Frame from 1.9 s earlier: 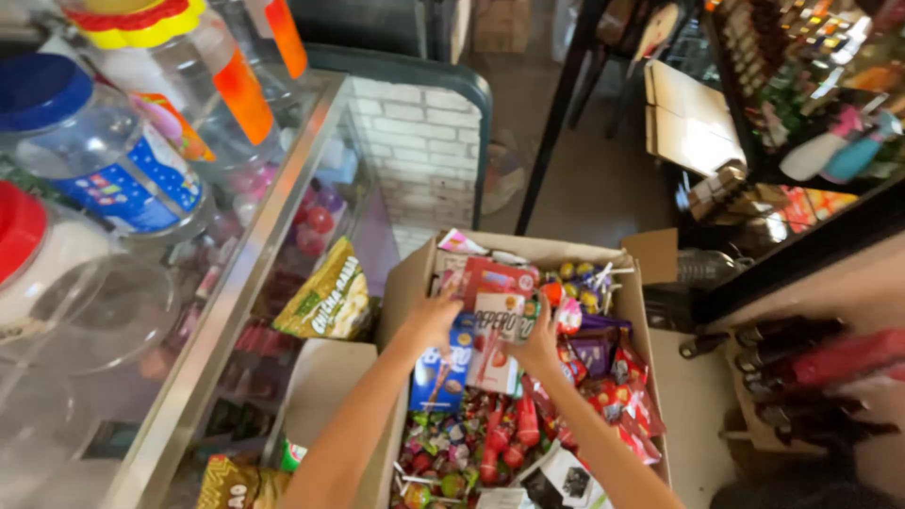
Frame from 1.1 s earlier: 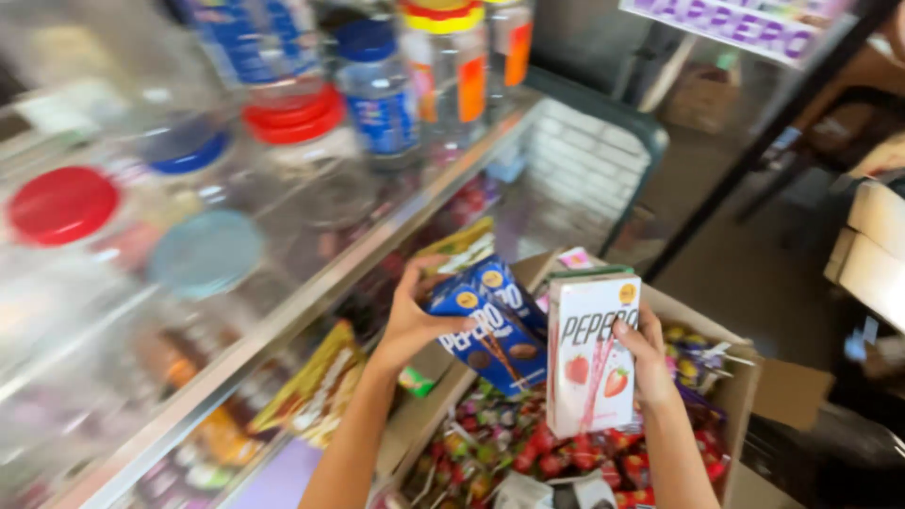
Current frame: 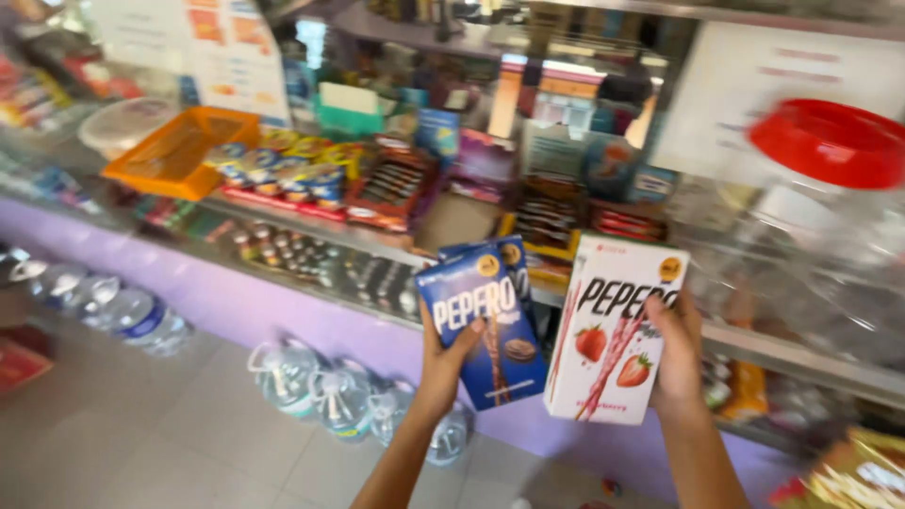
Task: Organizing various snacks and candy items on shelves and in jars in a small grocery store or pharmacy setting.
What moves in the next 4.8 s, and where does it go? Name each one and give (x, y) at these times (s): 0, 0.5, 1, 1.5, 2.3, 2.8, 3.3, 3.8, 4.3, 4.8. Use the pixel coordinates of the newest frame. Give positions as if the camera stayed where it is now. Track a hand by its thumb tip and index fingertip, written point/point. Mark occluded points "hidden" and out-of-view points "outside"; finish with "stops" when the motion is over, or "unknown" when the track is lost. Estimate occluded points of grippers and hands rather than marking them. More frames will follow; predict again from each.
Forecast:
blue Pepero boxes: (481, 324) (359, 202) (287, 37) (315, 91) (315, 100) (305, 99) (317, 103) (320, 105) (323, 103) (297, 88)
white and green Pepero boxes: (614, 331) (437, 191) (357, 56) (363, 100) (376, 121) (380, 124) (368, 124) (352, 115) (359, 119) (361, 121)
left hand: (481, 326)/(437, 282) (339, 190)/(316, 161) (275, 21)/(275, 10) (307, 94)/(317, 70) (311, 121)/(306, 74) (311, 110)/(292, 52) (319, 113)/(317, 61) (325, 123)/(323, 66) (326, 117)/(324, 69) (275, 93)/(273, 77)
right hand: (655, 302)/(648, 273) (446, 161)/(462, 128) (364, 46)/(388, 11) (364, 98)/(388, 66) (372, 133)/(396, 98) (377, 124)/(406, 99) (377, 133)/(381, 84) (360, 127)/(359, 75) (365, 129)/(367, 79) (356, 112)/(360, 89)

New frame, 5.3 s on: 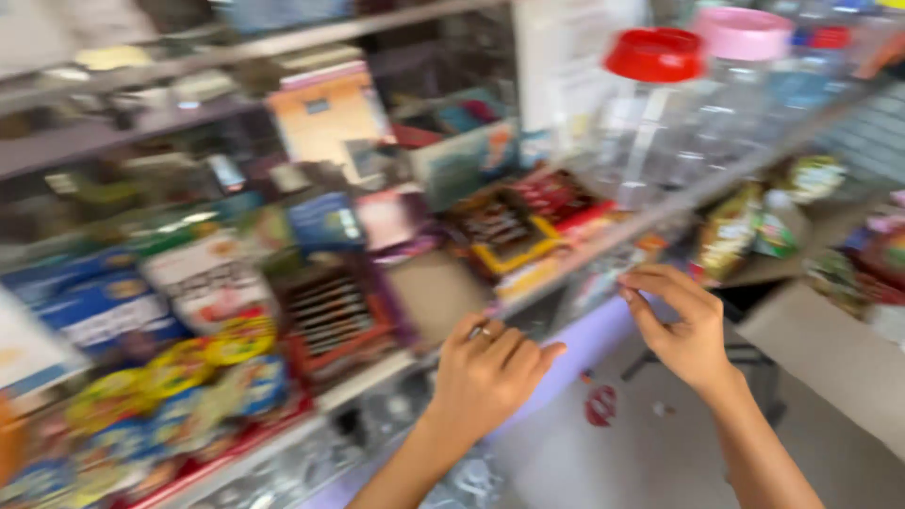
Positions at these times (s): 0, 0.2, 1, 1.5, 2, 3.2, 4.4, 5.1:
red Tony's chocolate box: hidden outside outside outside (887, 272) (843, 195) (317, 294) outside
left hand: (563, 350)/(519, 367) (709, 343)/(705, 337) outside outside (887, 257)/(868, 236) (837, 189)/(789, 155) (241, 321)/(176, 302) (88, 370)/(56, 336)
right hand: (632, 293)/(629, 280) (795, 323)/(792, 310) outside outside outside (867, 161)/(838, 146) (326, 244)/(304, 213) (10, 255)/(26, 210)

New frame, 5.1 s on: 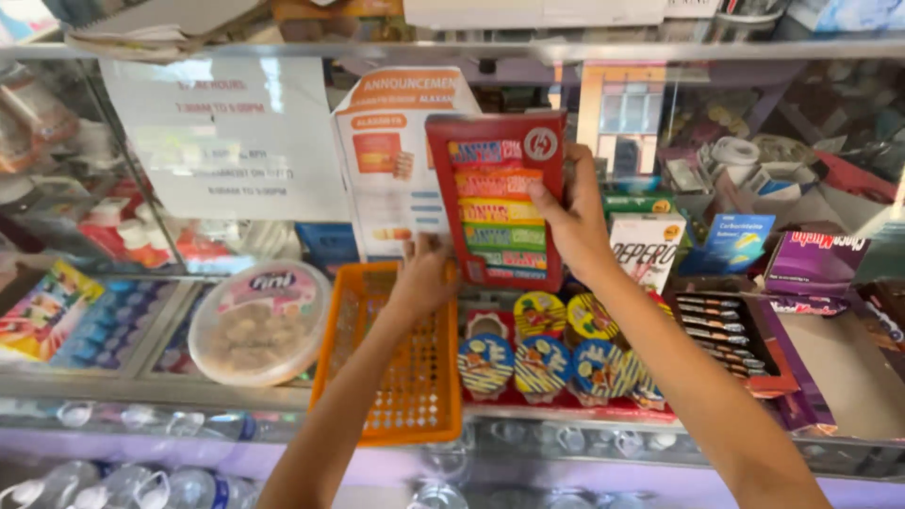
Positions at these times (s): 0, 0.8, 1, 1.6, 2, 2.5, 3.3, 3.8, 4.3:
red Tony's chocolate box: (499, 202) (473, 223) (465, 223) (471, 227) (483, 243) (477, 245) (490, 239) stops
orange plastic basket: (390, 353) (371, 349) (361, 352) (361, 352) (361, 352) (361, 352) (361, 352) (365, 345) (373, 342)
left hand: (457, 272)/(451, 236) (459, 283)/(450, 252) (455, 256)/(447, 229) (450, 255)/(441, 225) (454, 270)/(443, 242) (465, 255)/(425, 205) (491, 252)/(482, 224) (444, 328)/(425, 271) (448, 323)/(437, 274)
right hand: (533, 179)/(553, 146) (498, 206)/(511, 172) (485, 209)/(498, 174) (493, 230)/(506, 168) (511, 228)/(520, 183) (518, 229)/(514, 174) (569, 251)/(578, 217) (611, 318)/(608, 306) (531, 312)/(532, 303)

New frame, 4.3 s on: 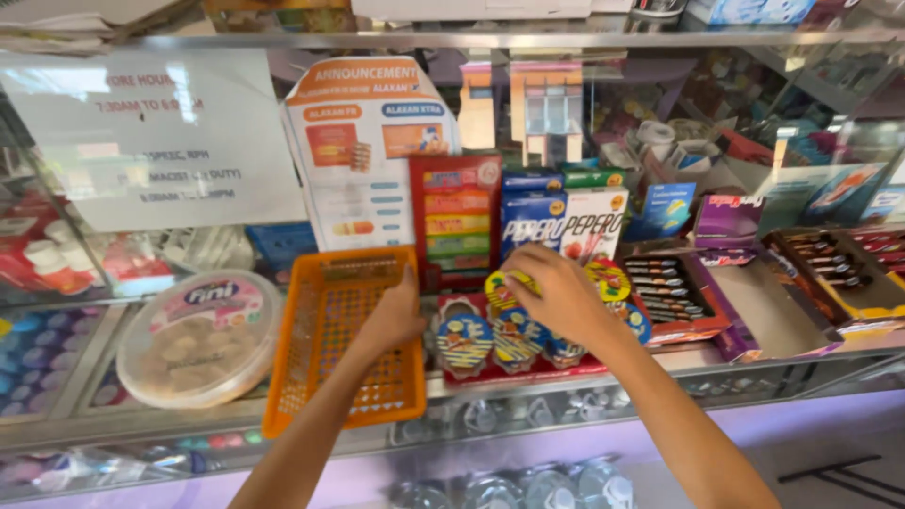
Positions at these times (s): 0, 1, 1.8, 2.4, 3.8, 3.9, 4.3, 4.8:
left hand: (419, 313)/(402, 266) (623, 291)/(600, 295) outside outside outside outside outside outside
right hand: (506, 282)/(507, 274) (730, 330)/(744, 304) outside outside outside outside outside outside

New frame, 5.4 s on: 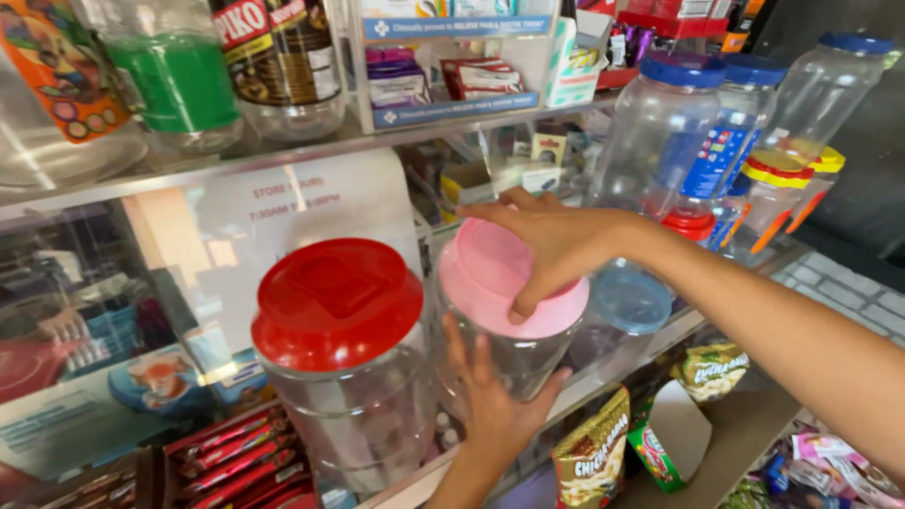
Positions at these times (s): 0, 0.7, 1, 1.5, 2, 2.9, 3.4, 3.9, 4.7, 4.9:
pink jar lid: (509, 276) (724, 443) outside outside outside outside outside outside (882, 497) outside
large clear plastic jar: (502, 361) (638, 491) outside outside outside outside outside outside outside outside
left hand: (563, 373)/(479, 332) outside/(593, 401) outside outside outside outside outside/(889, 506) outside outside outside
right hand: (526, 324)/(466, 204) outside/(688, 372) outside outside outside outside outside/(865, 457) outside (882, 508)/outside outside

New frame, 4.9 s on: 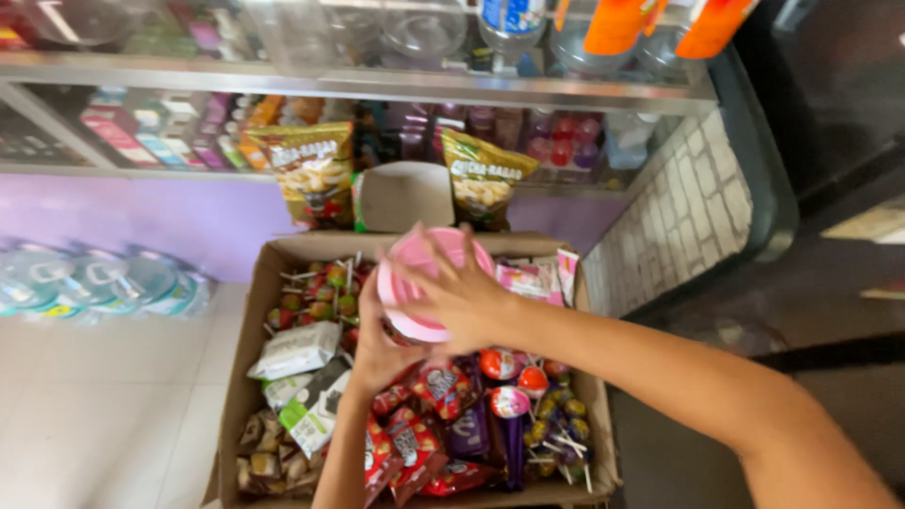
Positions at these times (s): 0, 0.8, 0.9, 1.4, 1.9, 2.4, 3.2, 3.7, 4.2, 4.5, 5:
pink jar lid: (434, 283) (535, 364) (538, 378) (502, 388) stops
large clear plastic jar: (421, 322) (428, 283) (432, 284) (438, 279) stops
small bunch of pink and white candy packets: hidden hidden (526, 279) (526, 279) (518, 283) (551, 263) (447, 303) stops
large bunch of pink and white candy packets: hidden hidden (512, 288) (512, 288) (512, 288) (512, 288) (512, 288) (526, 267) (546, 254) (551, 225) (494, 201)
left hand: (439, 352)/(384, 272) (437, 348)/(370, 265) (447, 342)/(424, 276) (460, 312)/(426, 286) (457, 307)/(422, 285) (459, 308)/(424, 288) (456, 308)/(404, 261) (455, 305)/(406, 262) stops
right hand: (443, 371)/(375, 310) (554, 432)/(489, 316) (546, 432)/(500, 336) (510, 328)/(515, 297) (516, 290)/(528, 266) (559, 271)/(557, 248) (512, 231)/(512, 231) (503, 302)/(526, 267) (556, 293)/(556, 260) (577, 284)/(562, 240) (534, 268)/(521, 225)

